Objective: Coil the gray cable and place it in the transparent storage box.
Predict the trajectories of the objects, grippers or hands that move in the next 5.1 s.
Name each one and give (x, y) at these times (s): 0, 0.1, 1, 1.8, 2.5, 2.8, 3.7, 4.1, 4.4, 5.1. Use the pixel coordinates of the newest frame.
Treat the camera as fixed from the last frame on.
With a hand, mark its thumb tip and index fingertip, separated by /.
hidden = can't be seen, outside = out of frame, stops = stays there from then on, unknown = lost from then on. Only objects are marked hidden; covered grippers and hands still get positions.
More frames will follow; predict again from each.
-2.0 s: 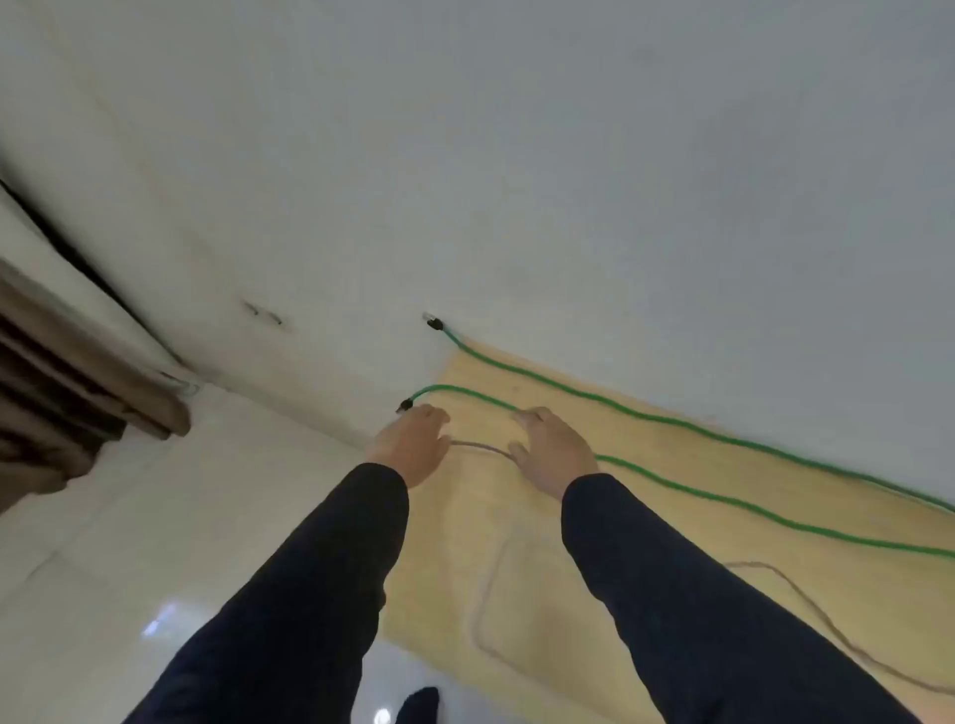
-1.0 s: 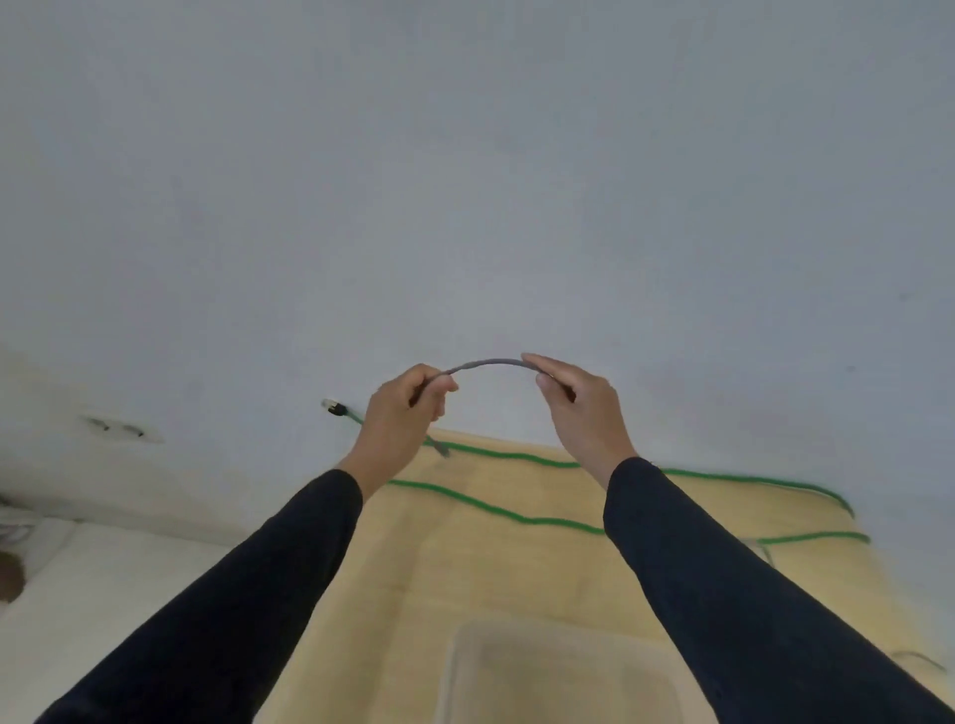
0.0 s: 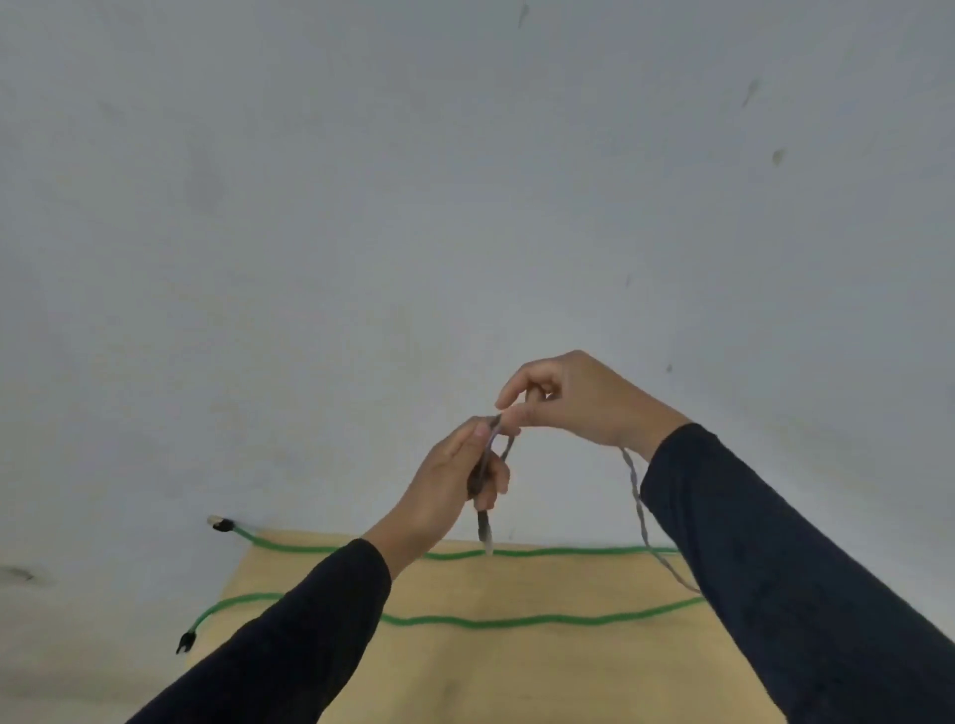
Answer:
gray network cable: (515, 433) (521, 424) (534, 406) (511, 353) (508, 423) (479, 325) (499, 401) (486, 388) (477, 387) (483, 407)
left hand: (485, 420)/(520, 435) (483, 425)/(523, 449) (506, 371)/(565, 364) (463, 310)/(532, 300) (482, 396)/(548, 395) (446, 289)/(504, 265) (472, 368)/(534, 382) (448, 349)/(497, 360) (432, 351)/(454, 380) (432, 358)/(466, 396)
right hand: (496, 414)/(496, 412) (526, 389)/(522, 385) (548, 333)/(537, 337) (537, 341)/(513, 337) (533, 330)/(522, 341) (500, 377)/(473, 396) (535, 352)/(511, 352) (524, 356)/(482, 336) (503, 367)/(478, 339) (505, 366)/(468, 354)

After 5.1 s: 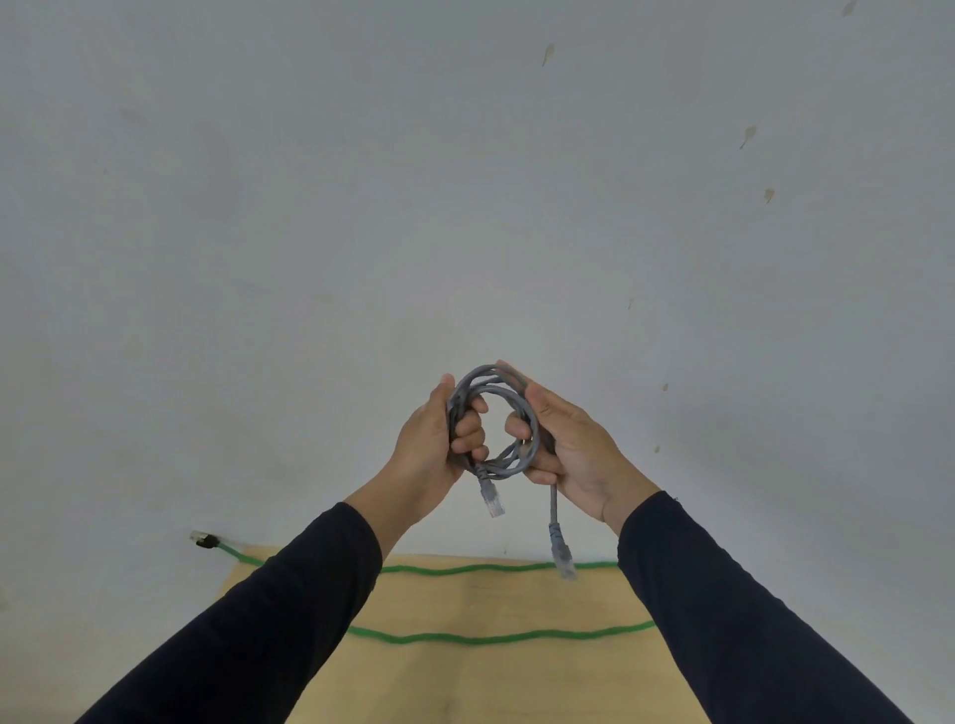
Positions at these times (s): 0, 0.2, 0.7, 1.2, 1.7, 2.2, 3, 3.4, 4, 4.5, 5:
gray network cable: (494, 421) (497, 439) (454, 423) (487, 431) (461, 424) (452, 450) (422, 471) (426, 632) outside outside outside
left hand: (451, 372)/(486, 409) (447, 353)/(497, 414) (418, 350)/(453, 367) (441, 369)/(479, 379) (406, 370)/(444, 378) (401, 400)/(436, 418) (373, 414)/(412, 428) (378, 574)/(415, 588) outside outside outside
right hand: (526, 381)/(489, 369) (515, 394)/(483, 375) (534, 418)/(504, 397) (516, 406)/(501, 397) (472, 458)/(480, 376) (428, 441)/(426, 410) (394, 449)/(405, 403) (393, 615)/(421, 546) outside outside outside

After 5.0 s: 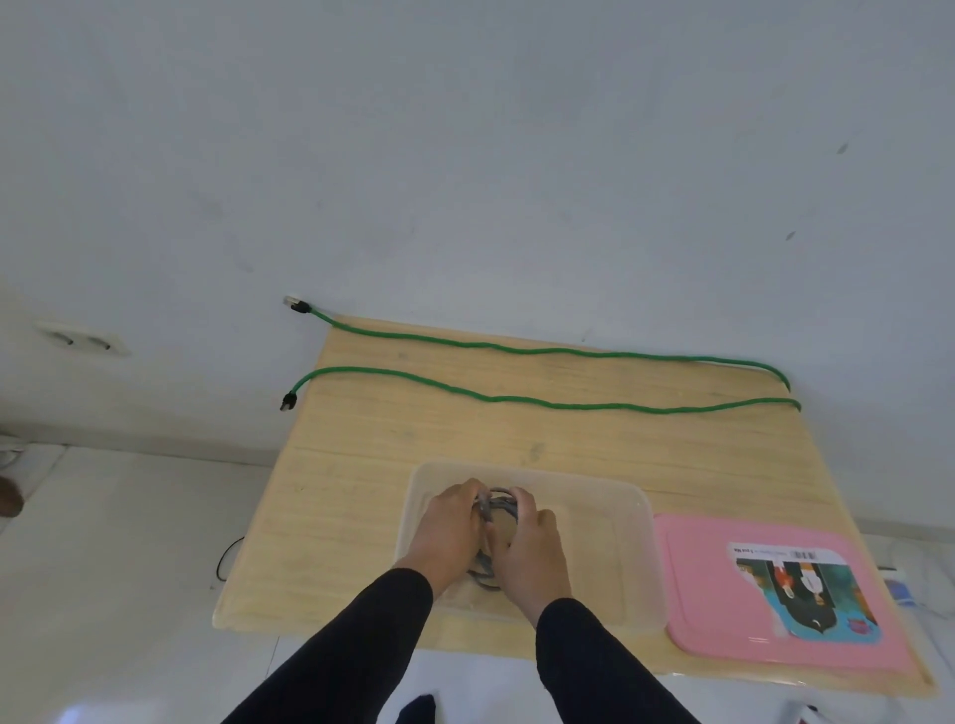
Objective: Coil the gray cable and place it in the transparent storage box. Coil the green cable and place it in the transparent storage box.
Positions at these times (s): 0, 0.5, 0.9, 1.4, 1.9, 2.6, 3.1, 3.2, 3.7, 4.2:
green network cable: (545, 403) (545, 403) (545, 403) (545, 403) (535, 399) (509, 245) (636, 236) (659, 202) (598, 147) (630, 29)
left hand: (473, 507)/(494, 504) (469, 525)/(471, 489) (431, 432)/(430, 410) (320, 373)/(327, 353) (316, 354)/(332, 346) (429, 106)/(456, 89) (676, 189)/(714, 195) (707, 132)/(768, 134) (650, 83)/(691, 75) outside
right hand: (491, 520)/(506, 486) (510, 537)/(514, 493) (463, 448)/(463, 404) (380, 372)/(378, 345) (385, 365)/(373, 354) (498, 251)/(499, 211) (718, 165)/(706, 148) (768, 74)/(744, 81) (624, 179)/(600, 176) (676, 97)/(638, 107)

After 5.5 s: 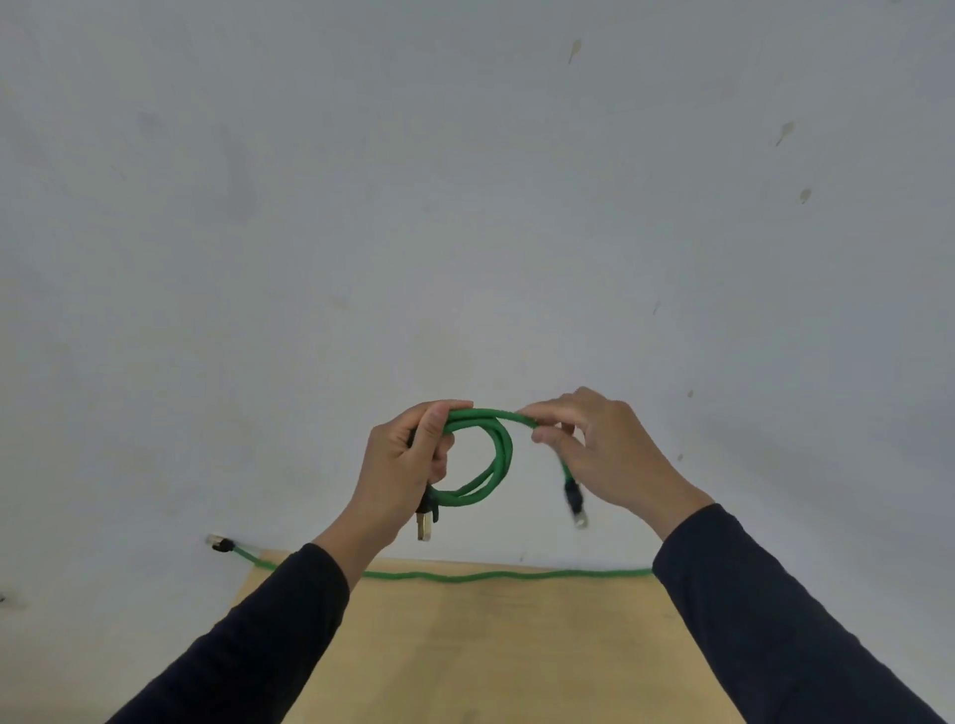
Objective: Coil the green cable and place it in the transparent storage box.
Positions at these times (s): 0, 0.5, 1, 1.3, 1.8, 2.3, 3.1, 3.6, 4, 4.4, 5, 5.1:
green network cable: (470, 457) (479, 455) (464, 530) (499, 699) outside outside outside outside hidden hidden hidden hidden
green network cable: (495, 573) (495, 573) (495, 573) (495, 573) (495, 573) (495, 573) (495, 573) (495, 573) (495, 573) (480, 606) (429, 447) (449, 434)
left hand: (440, 402)/(475, 408) (444, 412)/(479, 414) (426, 481)/(456, 475) (467, 636)/(493, 631) outside outside outside (244, 599)/(250, 571) (257, 579)/(273, 552) (268, 594)/(282, 574) (347, 475)/(364, 486) (370, 451)/(386, 458)
right hand: (537, 424)/(511, 412) (512, 424)/(496, 413) (481, 518)/(483, 488) (526, 673)/(515, 639) outside outside outside (350, 597)/(360, 552) (317, 578)/(327, 546) (345, 595)/(335, 569) (411, 444)/(399, 427) (441, 442)/(430, 416)

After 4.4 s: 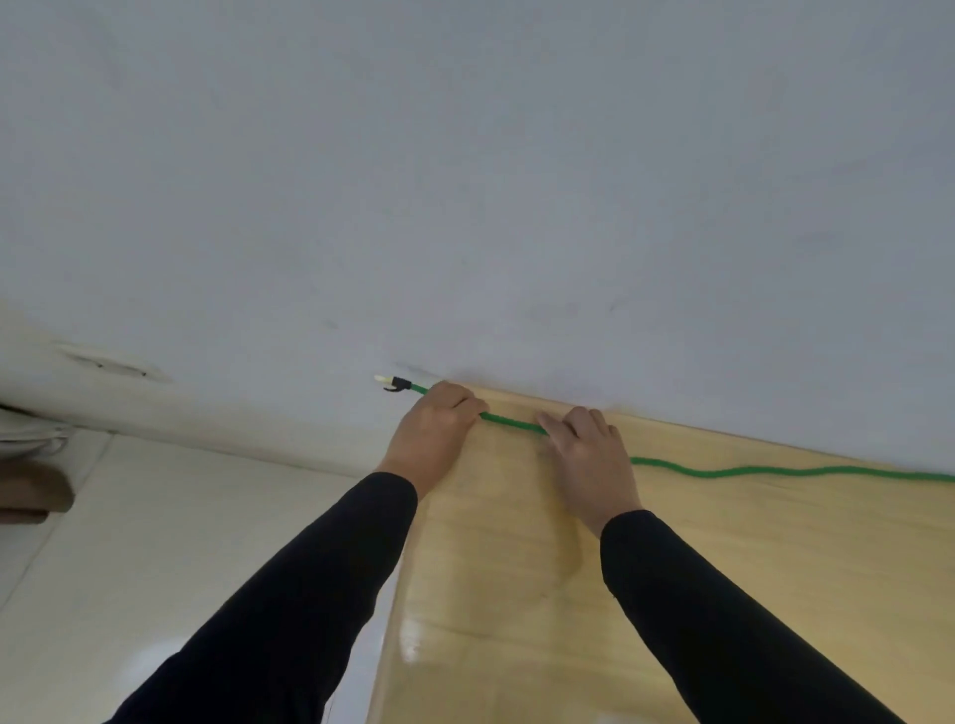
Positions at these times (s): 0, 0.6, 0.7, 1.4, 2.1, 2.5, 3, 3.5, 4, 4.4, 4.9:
green network cable: (709, 473) (769, 281) (865, 273) outside outside outside outside outside outside outside outside
left hand: (461, 436)/(479, 416) (747, 364)/(793, 397) (933, 353)/outside unknown
right hand: (564, 455)/(548, 421) (916, 316)/(883, 268) outside unknown

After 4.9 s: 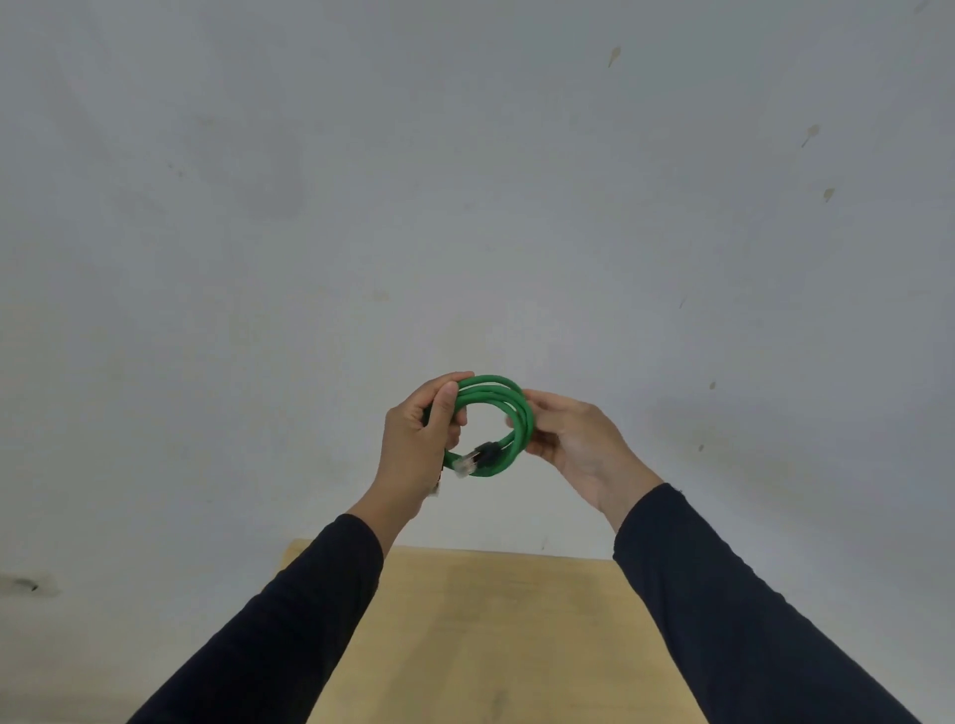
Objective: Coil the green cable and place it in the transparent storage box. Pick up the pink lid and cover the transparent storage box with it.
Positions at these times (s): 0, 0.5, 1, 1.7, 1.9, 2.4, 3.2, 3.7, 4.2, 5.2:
green network cable: (486, 425) (496, 495) outside outside outside outside outside outside outside hidden
left hand: (450, 385)/(475, 379) (450, 467)/(475, 455) (435, 707)/(459, 692) outside outside outside outside outside outside outside
right hand: (520, 406)/(501, 397) (523, 478)/(522, 446) outside/(508, 694) outside outside outside outside outside outside outside

